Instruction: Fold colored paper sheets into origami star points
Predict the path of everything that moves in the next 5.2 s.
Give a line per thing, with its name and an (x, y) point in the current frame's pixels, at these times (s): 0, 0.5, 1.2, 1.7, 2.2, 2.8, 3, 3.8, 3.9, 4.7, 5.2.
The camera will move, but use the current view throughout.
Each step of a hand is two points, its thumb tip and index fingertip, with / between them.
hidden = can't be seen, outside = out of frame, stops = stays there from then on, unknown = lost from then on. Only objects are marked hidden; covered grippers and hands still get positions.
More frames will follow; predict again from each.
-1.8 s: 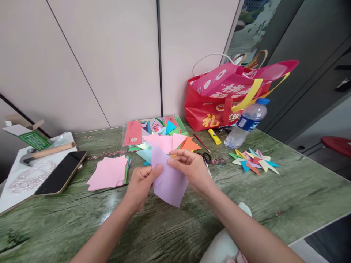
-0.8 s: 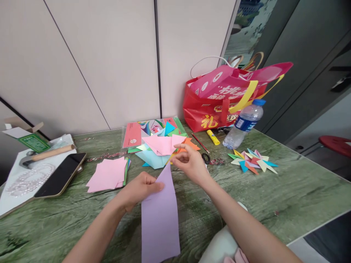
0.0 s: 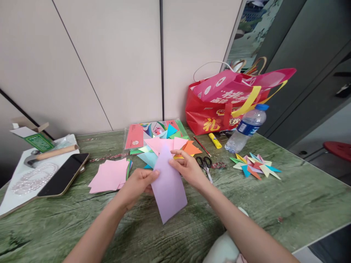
purple paper sheet: (168, 185) (148, 158) (154, 157) (153, 177) (156, 194) stops
left hand: (164, 172)/(163, 186) (137, 156)/(139, 159) (160, 175)/(162, 162) (142, 157)/(149, 160) (164, 182)/(165, 185) (165, 178)/(161, 186) stops
right hand: (169, 162)/(170, 155) (170, 182)/(160, 166) (176, 156)/(178, 156) (170, 167)/(177, 148) (166, 176)/(171, 153) (168, 169)/(169, 161) (169, 170)/(169, 161) (170, 169)/(170, 161) (170, 167)/(171, 161) (175, 158)/(174, 160) (176, 159)/(176, 157)

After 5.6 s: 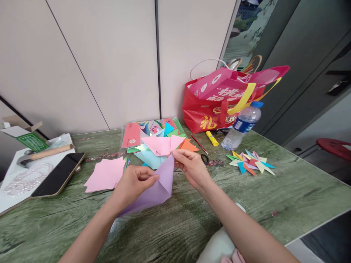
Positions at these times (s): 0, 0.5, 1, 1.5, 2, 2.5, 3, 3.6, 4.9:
purple paper sheet: (155, 190) (156, 194) (151, 188) (149, 184) (150, 178) (155, 189) (155, 196) (148, 189) (163, 181)
left hand: (162, 177)/(158, 184) (163, 177)/(158, 186) (158, 172)/(154, 181) (155, 168)/(152, 175) (155, 166)/(153, 171) (159, 173)/(160, 163) (158, 167)/(154, 169) (150, 163)/(147, 162) (156, 169)/(157, 172)
right hand: (174, 153)/(173, 155) (172, 153)/(172, 157) (165, 164)/(166, 160) (161, 170)/(162, 165) (164, 163)/(165, 161) (161, 168)/(163, 171) (160, 174)/(161, 177) (157, 171)/(157, 168) (164, 163)/(163, 160)

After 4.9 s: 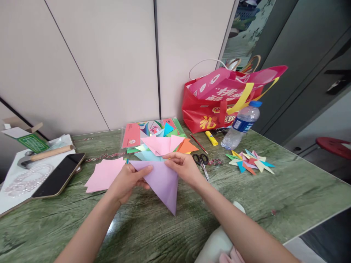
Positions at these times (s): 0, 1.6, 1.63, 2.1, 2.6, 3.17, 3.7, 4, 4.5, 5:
purple paper sheet: (162, 180) (146, 155) (147, 155) (142, 153) (140, 148) (132, 148) (144, 153) (148, 155) (162, 160) (160, 162)
black-handled scissors: (202, 164) (197, 168) (196, 168) (193, 174) (186, 178) (168, 172) (165, 180) (173, 172) (178, 170) (176, 174)
left hand: (156, 169)/(156, 171) (145, 162)/(142, 148) (144, 162)/(141, 146) (140, 160)/(140, 149) (137, 157)/(135, 144) (132, 153)/(129, 142) (144, 161)/(142, 148) (148, 163)/(146, 147) (153, 163)/(152, 148) (149, 159)/(149, 165)
right hand: (164, 163)/(163, 160) (200, 164)/(196, 164) (200, 165)/(195, 164) (198, 169)/(191, 170) (192, 174)/(185, 176) (167, 183)/(159, 169) (157, 190)/(157, 184) (162, 176)/(166, 168) (167, 170)/(170, 164) (164, 175)/(168, 168)

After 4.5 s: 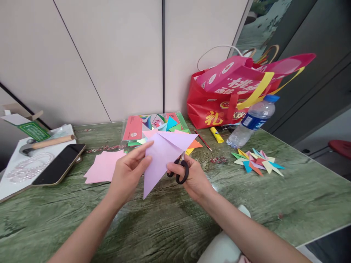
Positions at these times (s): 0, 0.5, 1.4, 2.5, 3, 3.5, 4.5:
purple paper sheet: (163, 154) (161, 157) (147, 143) (153, 150) stops
black-handled scissors: (180, 167) (178, 171) (166, 182) (168, 178) stops
left hand: (154, 157)/(153, 142) (149, 153)/(149, 159) (145, 155)/(144, 139) (150, 164)/(152, 144) stops
right hand: (168, 165)/(172, 159) (165, 171)/(169, 163) (155, 196)/(155, 183) (159, 192)/(156, 179) (158, 192)/(157, 179) stops

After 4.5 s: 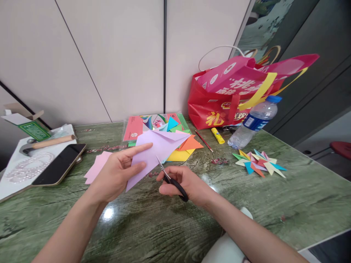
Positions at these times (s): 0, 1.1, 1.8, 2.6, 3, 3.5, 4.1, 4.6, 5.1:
purple paper sheet: (154, 150) (155, 152) (155, 152) (155, 152) (157, 153) (157, 154) (157, 154) (157, 153) (152, 162)
left hand: (151, 164)/(153, 145) (152, 166)/(154, 147) (152, 165)/(155, 146) (152, 165)/(155, 146) (154, 167)/(157, 146) (156, 167)/(158, 146) (155, 167)/(158, 147) (154, 167)/(157, 146) (153, 165)/(157, 151)
right hand: (158, 192)/(159, 182) (160, 199)/(158, 182) (159, 194)/(160, 182) (160, 192)/(161, 183) (159, 195)/(160, 182) (160, 195)/(160, 181) (159, 193)/(161, 182) (159, 190)/(162, 182) (161, 196)/(162, 186)

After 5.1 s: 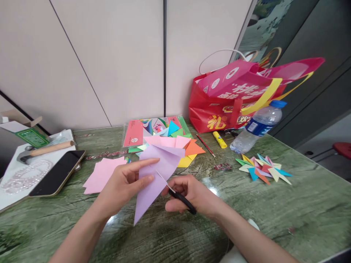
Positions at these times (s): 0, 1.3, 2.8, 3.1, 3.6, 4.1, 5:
purple paper sheet: (155, 172) (158, 177) stops
left hand: (156, 177)/(159, 161) (158, 182)/(161, 162) stops
right hand: (165, 210)/(165, 197) (170, 218)/(168, 206) (167, 215)/(165, 207) (167, 216)/(163, 206) (167, 214)/(162, 207) (167, 212)/(162, 205) (164, 211)/(164, 206)

